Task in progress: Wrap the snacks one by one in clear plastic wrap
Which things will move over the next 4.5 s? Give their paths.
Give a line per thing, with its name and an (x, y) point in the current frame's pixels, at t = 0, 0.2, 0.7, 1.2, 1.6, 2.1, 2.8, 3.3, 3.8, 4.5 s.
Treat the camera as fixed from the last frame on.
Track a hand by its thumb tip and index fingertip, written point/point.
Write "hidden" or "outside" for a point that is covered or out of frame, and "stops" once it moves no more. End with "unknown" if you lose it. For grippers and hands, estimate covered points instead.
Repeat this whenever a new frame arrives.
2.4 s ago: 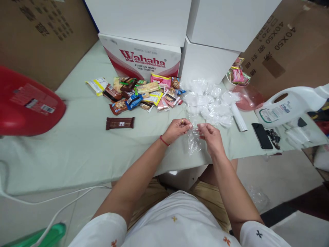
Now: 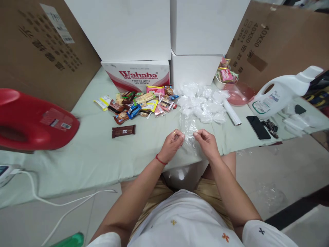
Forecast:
clear plastic wrap sheet: (189, 133) (190, 133) (193, 138) (192, 142) (193, 141) (197, 140) (192, 140) (186, 147) (185, 143) (183, 143)
left hand: (187, 135)/(182, 139) (187, 135)/(182, 139) (180, 135)/(175, 140) (201, 164)/(198, 162) (188, 150)/(188, 154) (192, 153)/(191, 157) (188, 151)/(187, 156) (177, 152)/(176, 156) (160, 144)/(169, 148) (176, 143)/(174, 150)
right hand: (195, 132)/(195, 134) (195, 132)/(195, 136) (200, 132)/(201, 136) (198, 133)/(195, 134) (203, 133)/(201, 136) (204, 150)/(199, 156) (195, 146)/(193, 151) (200, 138)/(193, 141) (192, 143)/(194, 142) (181, 150)/(180, 146)

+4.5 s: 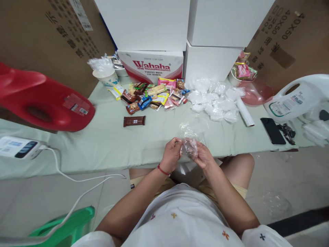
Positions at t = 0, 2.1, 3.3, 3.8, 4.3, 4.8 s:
clear plastic wrap sheet: (191, 139) (194, 146) (191, 133) (193, 138) (192, 151) (192, 150)
left hand: (184, 138)/(181, 144) (182, 145)/(181, 153) (189, 152)/(193, 151) (192, 148)/(192, 144) (195, 144)/(193, 147) (188, 144)/(185, 148)
right hand: (188, 145)/(188, 141) (191, 143)/(190, 141) (197, 136)/(199, 136) (198, 141)/(197, 140) (198, 142)/(198, 142) (201, 144)/(201, 146)

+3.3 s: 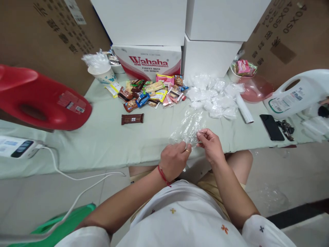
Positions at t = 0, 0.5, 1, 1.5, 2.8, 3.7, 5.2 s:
clear plastic wrap sheet: (190, 130) (192, 135) (191, 148) (191, 147) (187, 148) (181, 144) (177, 126)
left hand: (187, 149)/(191, 148) (191, 145)/(191, 141) (193, 141)/(191, 144) (187, 141)/(184, 145) (185, 131)/(181, 134) (172, 133)/(175, 145) (152, 132)/(155, 148)
right hand: (195, 133)/(198, 132) (197, 138)/(195, 137) (197, 139)/(196, 139) (200, 141)/(200, 143) (202, 128)/(201, 132) (194, 121)/(195, 126) (194, 121)/(197, 127)

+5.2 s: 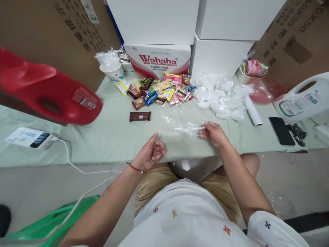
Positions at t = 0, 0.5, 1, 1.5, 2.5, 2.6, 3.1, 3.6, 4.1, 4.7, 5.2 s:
clear plastic wrap sheet: (184, 126) (185, 128) (183, 125) (176, 122) (177, 126) (181, 126) (187, 132) (185, 133) (184, 135) (182, 137) (182, 137)
left hand: (160, 130)/(162, 146) (182, 134)/(176, 141) (177, 129)/(180, 144) (185, 134)/(180, 141) (181, 138)/(174, 142) (177, 138)/(170, 141) (158, 134)/(155, 142) (165, 144)/(157, 140) (163, 147)/(162, 149) (155, 140)/(153, 140) (155, 137)/(154, 146)
right hand: (201, 121)/(204, 127) (204, 125)/(205, 130) (203, 120)/(204, 124) (212, 116)/(202, 133) (192, 128)/(197, 132) (197, 125)/(201, 130) (208, 127)/(210, 131) (205, 130)/(208, 136) (204, 134)/(207, 140) (205, 138)/(207, 146) (206, 141)/(210, 149)

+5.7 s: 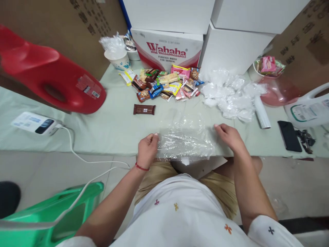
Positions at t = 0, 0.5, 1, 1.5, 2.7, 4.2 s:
clear plastic wrap sheet: (185, 139) (181, 135) (187, 133) (193, 130) (188, 132) (188, 132)
pink snack packet: (180, 94) (180, 94) (180, 94) (180, 94) (191, 107) (189, 130)
pink snack packet: (190, 91) (190, 91) (190, 91) (190, 91) (190, 91) (189, 109)
left hand: (157, 134)/(159, 143) (150, 134)/(154, 140) (177, 118)/(178, 117) (175, 118)/(172, 109) (167, 119)/(168, 109) unknown
right hand: (212, 127)/(215, 135) (212, 116)/(212, 120) (212, 114)/(212, 118) (222, 110)/(221, 112) (193, 112)/(190, 103) (192, 113)/(187, 104)

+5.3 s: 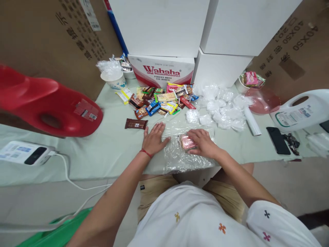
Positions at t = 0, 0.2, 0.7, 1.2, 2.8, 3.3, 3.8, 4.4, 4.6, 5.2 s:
clear plastic wrap sheet: (188, 145) (188, 145) (189, 146) (186, 136) (181, 140) (190, 140) (194, 140) (181, 137) (183, 139) (184, 141)
pink snack packet: (187, 144) (187, 144) (187, 144) (187, 144) (185, 141) (185, 141) (189, 140) (180, 138) (181, 140) (182, 142)
pink snack packet: (188, 141) (190, 140) (190, 140) (190, 140) (186, 140) (187, 140) (192, 138) (182, 137) (183, 138) (184, 141)
left hand: (169, 137)/(165, 124) (165, 137)/(161, 123) (166, 168)/(170, 167) (167, 135)/(167, 134) (150, 135)/(155, 137) (176, 141)/(173, 143) (189, 141)/(190, 141) (177, 138)/(179, 130) (174, 140)/(175, 130) (179, 143)/(182, 140)
right hand: (188, 150)/(186, 134) (206, 156)/(202, 144) (211, 164)/(205, 164) (206, 133)/(205, 135) (198, 150)/(190, 150) (194, 155)/(197, 157) (206, 133)/(209, 133) (181, 142)/(183, 137) (178, 149)/(182, 136) (181, 150)/(183, 137)

